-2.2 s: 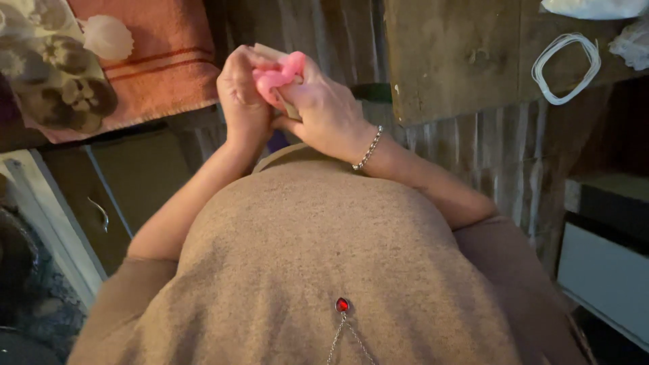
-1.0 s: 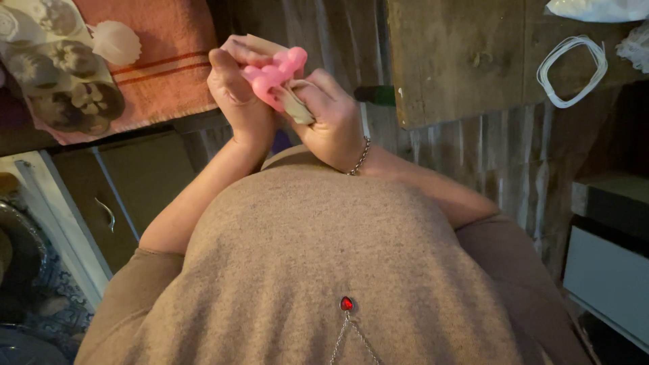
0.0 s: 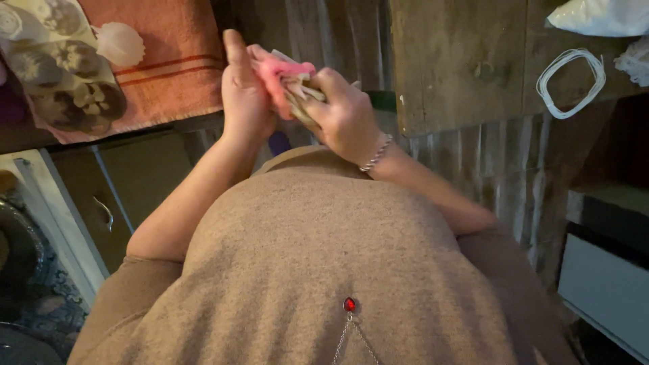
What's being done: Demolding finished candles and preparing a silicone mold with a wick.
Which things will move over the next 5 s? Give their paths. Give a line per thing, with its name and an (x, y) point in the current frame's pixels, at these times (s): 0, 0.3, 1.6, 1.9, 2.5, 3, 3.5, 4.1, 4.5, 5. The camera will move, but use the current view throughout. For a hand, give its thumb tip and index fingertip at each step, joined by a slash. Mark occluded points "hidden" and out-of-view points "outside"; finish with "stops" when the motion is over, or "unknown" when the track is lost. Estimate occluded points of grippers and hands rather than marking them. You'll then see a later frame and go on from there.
pink triangular silicone mold: (278, 79) (284, 82) (264, 69) (274, 70) (286, 73) (270, 63) (273, 69) (275, 72) (285, 77) (281, 66)
cream wiping cloth: (303, 98) (303, 99) (349, 87) (288, 98) (293, 101) (289, 87) (296, 104) (297, 94) (301, 92) (298, 86)
left hand: (217, 41)/(270, 64) (251, 41)/(296, 82) (192, 45)/(248, 47) (217, 52)/(263, 53) (263, 54)/(269, 67) (229, 45)/(251, 58) (227, 45)/(252, 61) (225, 44)/(249, 64) (228, 54)/(253, 66) (227, 41)/(254, 54)
right hand: (287, 115)/(289, 89) (295, 105)/(296, 96) (329, 104)/(338, 77) (269, 136)/(275, 83) (272, 133)/(289, 93) (282, 106)/(281, 73) (282, 116)/(295, 104) (285, 111)/(280, 92) (290, 113)/(281, 91) (300, 97)/(293, 85)

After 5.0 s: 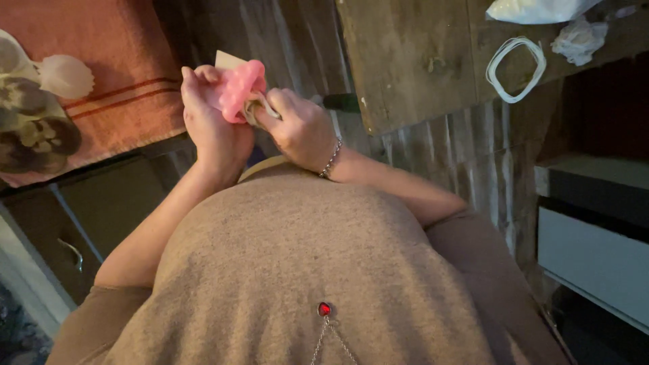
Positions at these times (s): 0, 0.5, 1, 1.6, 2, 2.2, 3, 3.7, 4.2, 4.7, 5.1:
pink triangular silicone mold: (239, 89) (249, 87) (249, 81) (260, 77) (253, 91) (256, 90) (265, 101) (251, 90) (255, 89) (254, 85) (252, 81)
cream wiping cloth: (259, 107) (283, 104) (281, 104) (296, 100) (283, 100) (273, 112) (278, 126) (279, 103) (279, 104) (281, 103) (287, 94)
left hand: (182, 71)/(211, 80) (209, 88)/(237, 69) (221, 67)/(226, 68) (213, 69)/(239, 41) (244, 86)/(244, 75) (246, 86)/(241, 78) (258, 85)/(253, 91) (234, 74)/(241, 74) (225, 62)/(244, 70) (243, 71)/(241, 66) (236, 66)/(241, 64)
right hand: (262, 118)/(253, 107) (261, 121)/(261, 99) (264, 118)/(273, 102) (268, 109)/(277, 99) (266, 119)/(278, 105) (254, 143)/(251, 107) (265, 145)/(258, 122) (254, 119)/(250, 104) (259, 127)/(261, 98) (260, 130)/(255, 104) (265, 116)/(271, 91)

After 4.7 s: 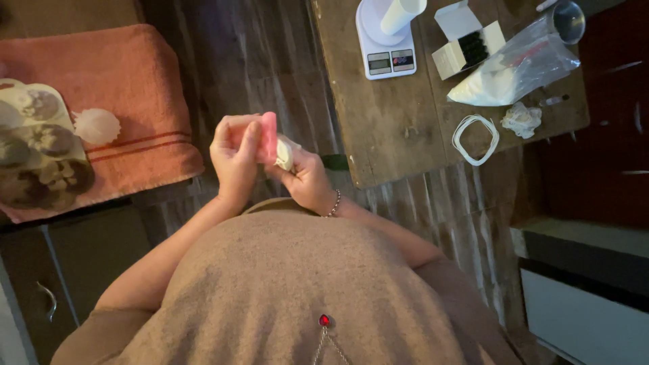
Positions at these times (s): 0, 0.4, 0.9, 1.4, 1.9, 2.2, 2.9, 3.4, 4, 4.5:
pink triangular silicone mold: (264, 138) (262, 135) (263, 138) (269, 142) (274, 150) (275, 145) (275, 133) (245, 146) (262, 157) (277, 159)
cream wiping cloth: (285, 153) (290, 146) (288, 147) (287, 154) (288, 170) (288, 164) (305, 147) (319, 149) (279, 174) (289, 175)
left hand: (256, 127)/(255, 123) (251, 123)/(254, 121) (253, 127)/(256, 128) (260, 136)/(258, 122) (261, 130)/(269, 132) (268, 126)/(273, 130) (260, 129)/(246, 103) (198, 127)/(239, 129) (226, 141)/(258, 145) (260, 143)/(266, 152)
right hand: (265, 174)/(263, 153) (270, 163)/(277, 144) (272, 160)/(275, 145) (266, 178)/(267, 154) (267, 188)/(259, 164) (265, 177)/(265, 159) (275, 157)/(282, 143) (324, 154)/(317, 160) (262, 203)/(273, 172) (270, 185)/(265, 171)

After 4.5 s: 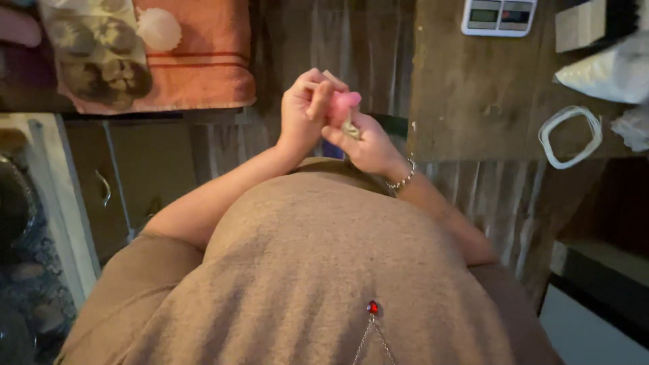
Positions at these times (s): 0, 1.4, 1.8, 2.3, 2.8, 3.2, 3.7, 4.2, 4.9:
pink triangular silicone mold: (342, 106) (331, 108) (308, 99) (203, 41) outside outside hidden hidden hidden
cream wiping cloth: (350, 128) (362, 111) (347, 99) (299, 24) (253, 15) outside (307, 27) (319, 34) (366, 58)
white round ribbed silicone mold: (159, 29) (159, 29) (159, 29) (159, 29) (159, 29) (159, 29) (159, 29) (159, 29) (251, 39)
left hand: (330, 83)/(332, 96) (321, 104)/(296, 89) (289, 100)/(289, 80) (167, 43)/(224, 22) outside outside unknown
right hand: (327, 134)/(325, 116) (338, 127)/(347, 107) (331, 117)/(333, 99) (286, 50)/(292, 29) (238, 34)/(240, 13) outside (296, 38)/(304, 20) (308, 46)/(314, 37) (369, 68)/(367, 53)

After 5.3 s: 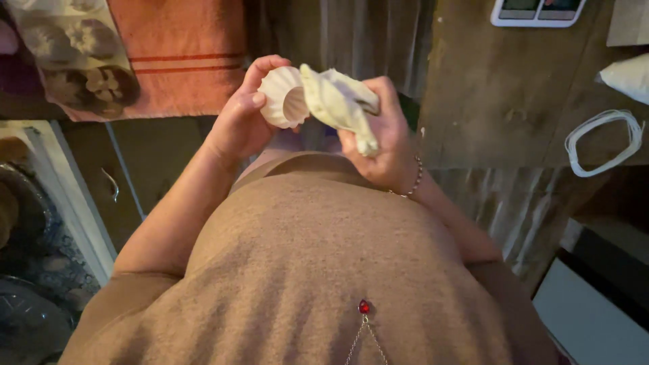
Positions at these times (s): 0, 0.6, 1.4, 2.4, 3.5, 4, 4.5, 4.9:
cream wiping cloth: (339, 103) (384, 93) (324, 134) (323, 125) (310, 132) (325, 121) (297, 127) (333, 101)
white round ribbed silicone mold: (285, 97) (285, 82) (301, 99) (302, 101) (299, 102) (295, 92) (304, 93) (265, 55)
left hand: (260, 97)/(283, 63) (287, 88)/(275, 53) (314, 126)/(295, 81) (301, 118)/(298, 92) (295, 101)/(292, 89) (275, 92)/(282, 52) (298, 70)/(293, 70) (224, 18)/(259, 30)
right hand: (343, 132)/(340, 106) (372, 101)/(378, 88) (334, 123)/(296, 119) (307, 132)/(301, 115) (291, 140)/(285, 126) (307, 122)/(303, 109) (306, 139)/(290, 129) (373, 100)/(348, 87)

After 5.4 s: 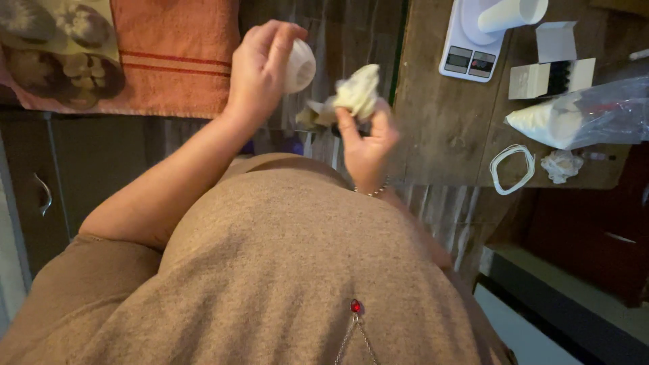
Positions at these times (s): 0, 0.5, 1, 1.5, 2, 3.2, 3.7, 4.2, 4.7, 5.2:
cream wiping cloth: (353, 95) (337, 101) (323, 107) (315, 110) (318, 103) (326, 116) (348, 119) (323, 132) (332, 125) (317, 129)
white round ribbed silicone mold: (296, 65) (313, 76) (330, 88) (324, 90) (327, 78) (338, 92) (335, 95) (327, 104) (332, 103) (321, 104)
left hand: (291, 30)/(299, 35) (334, 82)/(327, 70) (335, 58)/(338, 67) (333, 51)/(329, 76) (321, 57)/(330, 50) (343, 68)/(334, 64) (341, 68)/(345, 67) (336, 44)/(338, 84) (343, 53)/(339, 85) (331, 45)/(329, 84)
right hand: (339, 108)/(349, 96) (299, 128)/(298, 100) (304, 117)/(305, 111) (304, 113)/(306, 108) (300, 119)/(304, 95) (308, 125)/(308, 117) (334, 117)/(335, 112) (320, 138)/(307, 132) (311, 139)/(309, 127) (299, 137)/(300, 119)

